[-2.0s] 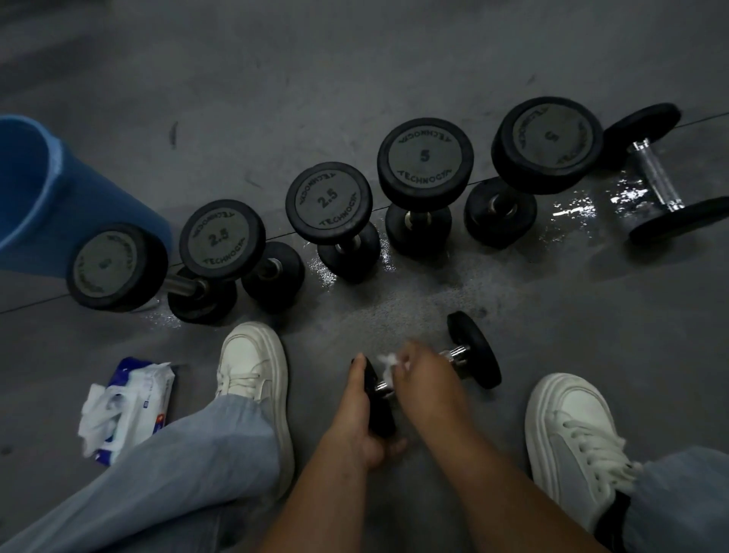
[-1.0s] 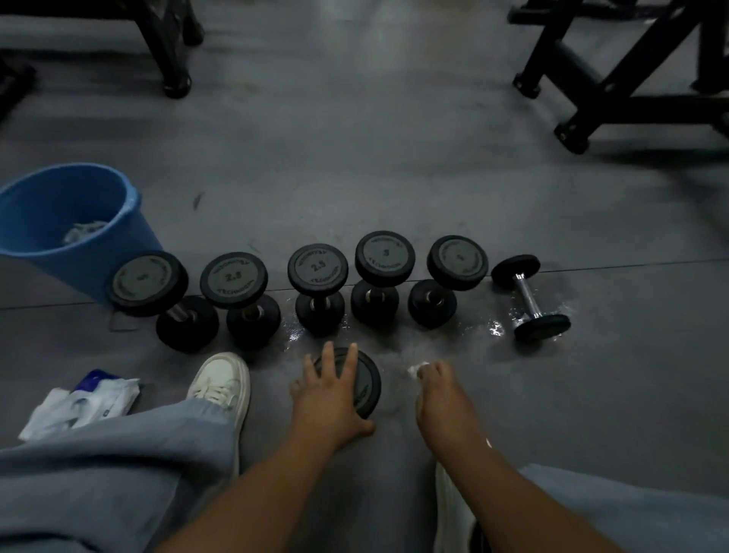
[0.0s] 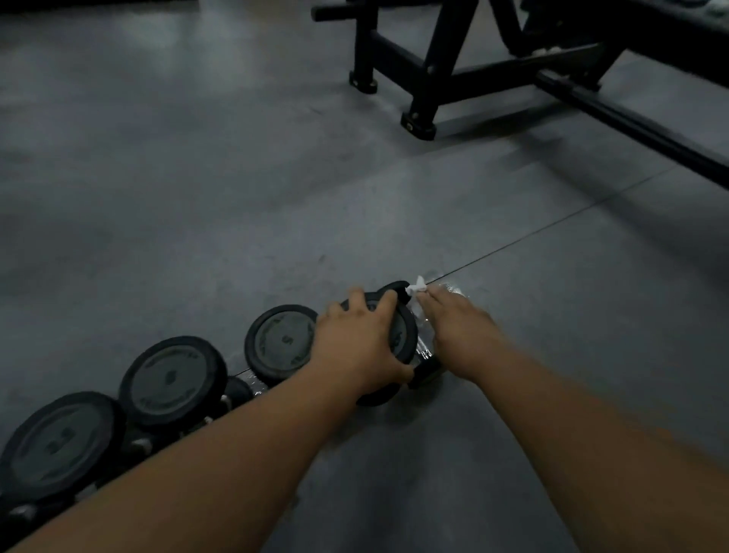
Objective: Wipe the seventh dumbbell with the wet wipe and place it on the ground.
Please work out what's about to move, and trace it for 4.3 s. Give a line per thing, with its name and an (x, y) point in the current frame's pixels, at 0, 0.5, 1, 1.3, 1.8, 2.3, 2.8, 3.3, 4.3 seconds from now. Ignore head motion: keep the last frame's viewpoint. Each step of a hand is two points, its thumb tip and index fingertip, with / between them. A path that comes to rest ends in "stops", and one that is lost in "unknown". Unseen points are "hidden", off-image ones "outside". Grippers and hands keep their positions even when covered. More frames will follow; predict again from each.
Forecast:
small black dumbbell with chrome handle: (417, 339) (417, 339) (416, 350) (410, 418) outside outside outside outside outside
white wet wipe: (417, 287) (416, 309) (420, 377) (422, 423) outside outside outside outside outside
left hand: (414, 372)/(391, 290) (432, 357)/(428, 330) (420, 383)/(416, 377) (367, 474)/(381, 437) outside outside outside outside outside
right hand: (438, 332)/(413, 283) (420, 319)/(417, 315) (402, 327)/(410, 330) (407, 395)/(411, 412) (211, 526)/(212, 538) outside outside outside outside

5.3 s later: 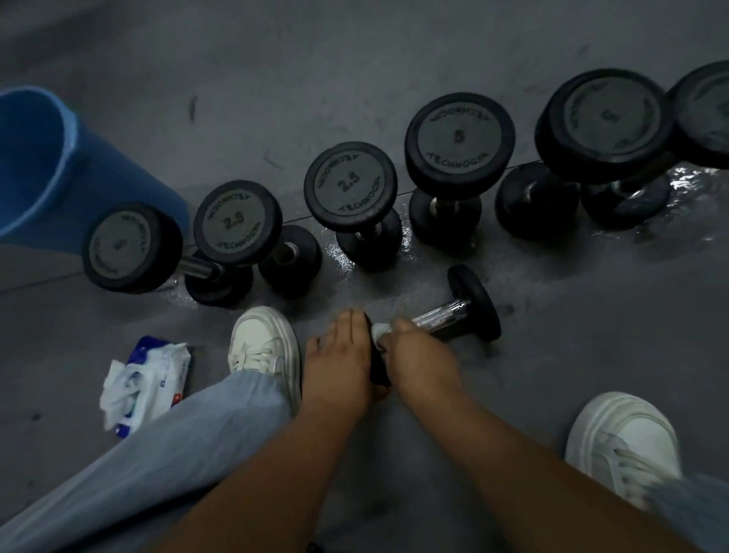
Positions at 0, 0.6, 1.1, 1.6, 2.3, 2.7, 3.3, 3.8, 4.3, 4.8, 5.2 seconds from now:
white wet wipe: (380, 333) (384, 344) (379, 338) (371, 313) (378, 344) (381, 350) (386, 338) (379, 341) (375, 331) (454, 295) (455, 310)
right hand: (381, 338)/(381, 338) (390, 348)/(385, 351) (383, 343)/(376, 340) (378, 329)/(370, 322) (380, 336)/(374, 326) (378, 342)/(380, 339) (388, 334)/(392, 330) (386, 336)/(387, 340) (381, 329)/(383, 330) (429, 326)/(452, 287) (444, 319)/(447, 308)

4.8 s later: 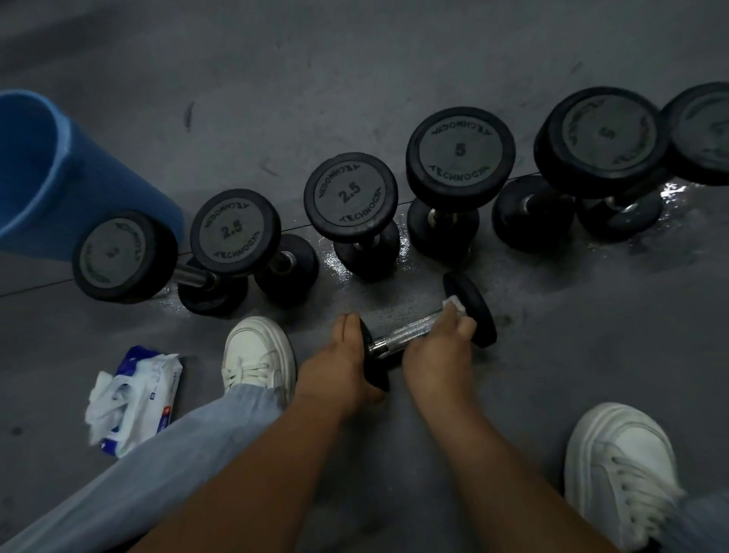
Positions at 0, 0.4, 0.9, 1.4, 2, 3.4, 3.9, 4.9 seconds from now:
white wet wipe: (453, 306) (454, 321) (462, 323) (456, 311) (435, 314) (429, 307) (398, 316) (459, 329)
right hand: (428, 337)/(451, 298) (443, 330)/(446, 319) (458, 326)/(456, 321) (442, 303)/(439, 312) (432, 331)/(444, 307) (424, 344)/(413, 313) (414, 330)/(404, 317) (449, 327)/(456, 325)

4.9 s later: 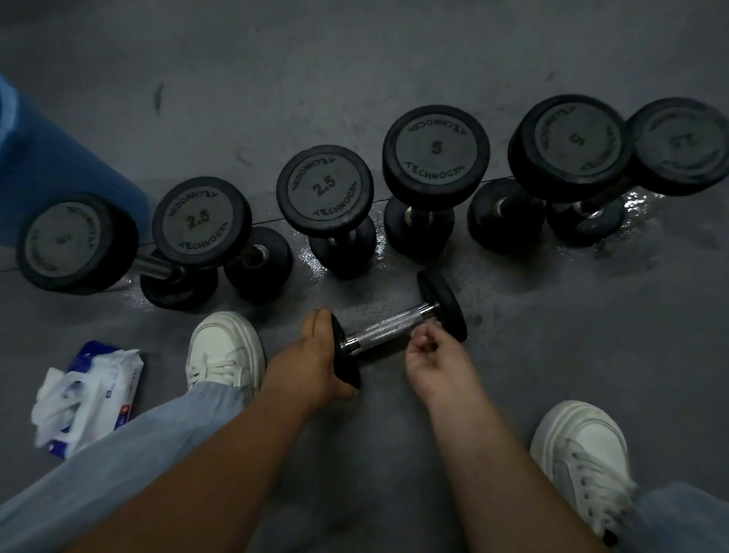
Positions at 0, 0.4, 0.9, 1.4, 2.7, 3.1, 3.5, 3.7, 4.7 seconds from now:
small black dumbbell with chrome handle: (390, 327) (394, 337) (398, 347) (405, 350) (396, 333) stops
white wet wipe: (432, 327) (344, 322) (354, 351) (353, 341) (358, 357) (411, 319) (450, 390) (424, 334) (427, 332)
left hand: (355, 389)/(327, 307) (358, 392)/(327, 313) (361, 398)/(325, 326) (342, 418)/(332, 330) (363, 390)/(335, 309) (364, 384)/(337, 309) (362, 395)/(337, 310) stops
right hand: (422, 325)/(428, 323) (366, 367)/(355, 333) (350, 370)/(352, 368) (331, 377)/(344, 365) (354, 358)/(344, 361) (396, 356)/(412, 314) (411, 376)/(408, 374) (423, 330)/(420, 317) (418, 326)/(424, 320)

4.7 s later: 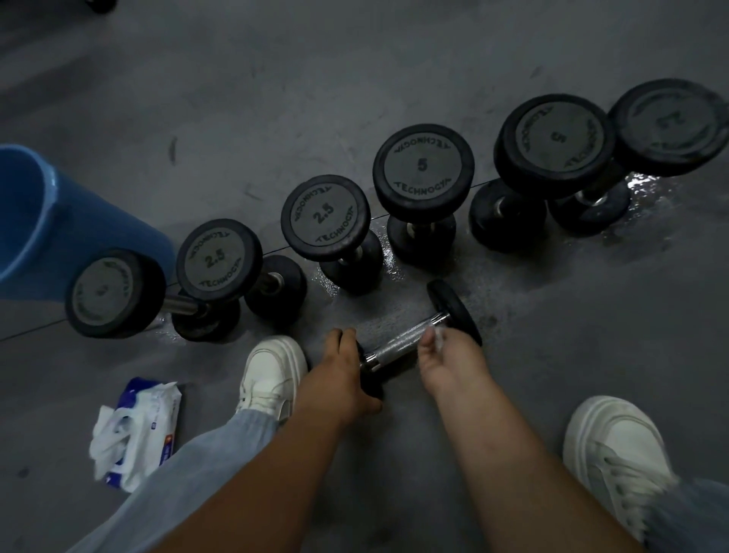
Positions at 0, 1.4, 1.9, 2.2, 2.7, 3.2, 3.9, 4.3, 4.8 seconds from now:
white wet wipe: (439, 339) (434, 349) (438, 332) (441, 344) (432, 339) (436, 344) (430, 345) (404, 339) (415, 349)
right hand: (429, 334)/(433, 328) (439, 337)/(441, 333) (430, 326)/(420, 322) (438, 336)/(434, 333) (426, 320)/(410, 321) (433, 339)/(434, 334) (417, 362)/(432, 334) (411, 335)/(411, 331) (432, 353)/(430, 323)

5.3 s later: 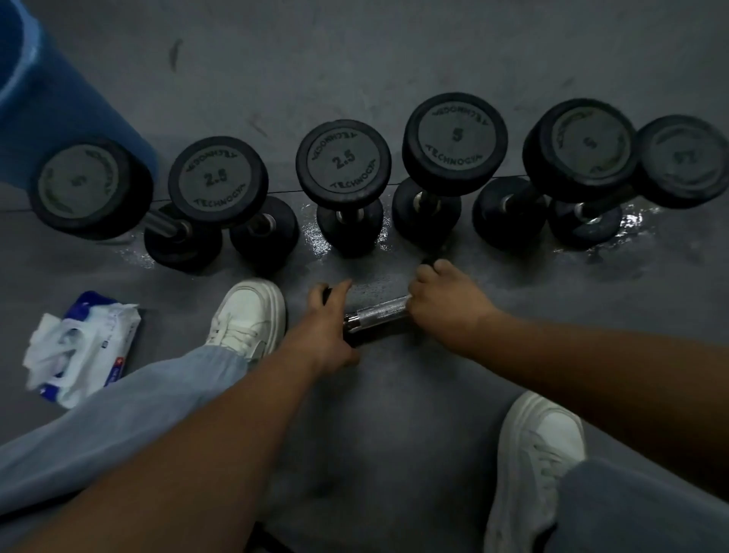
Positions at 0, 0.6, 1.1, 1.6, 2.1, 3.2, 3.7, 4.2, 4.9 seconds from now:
small black dumbbell with chrome handle: (390, 310) (390, 310) (391, 308) (390, 310) (390, 311) (395, 316) (402, 350) (413, 387) (432, 386)
white wet wipe: (410, 318) (419, 319) (410, 312) (401, 305) (391, 297) (401, 307) (417, 358) (427, 374) (378, 388)
left hand: (355, 358)/(346, 277) (356, 358)/(348, 276) (356, 358)/(348, 276) (356, 358)/(348, 276) (358, 362)/(346, 277) (361, 369)/(350, 283) (354, 351)/(336, 349) (369, 419)/(362, 394) (388, 446)/(385, 395)
right hand: (424, 312)/(421, 308) (435, 313)/(435, 308) (418, 285)/(414, 280) (413, 277)/(403, 272) (394, 299)/(398, 308) (400, 313)/(396, 306) (414, 349)/(428, 318) (425, 382)/(419, 366) (386, 384)/(384, 386)

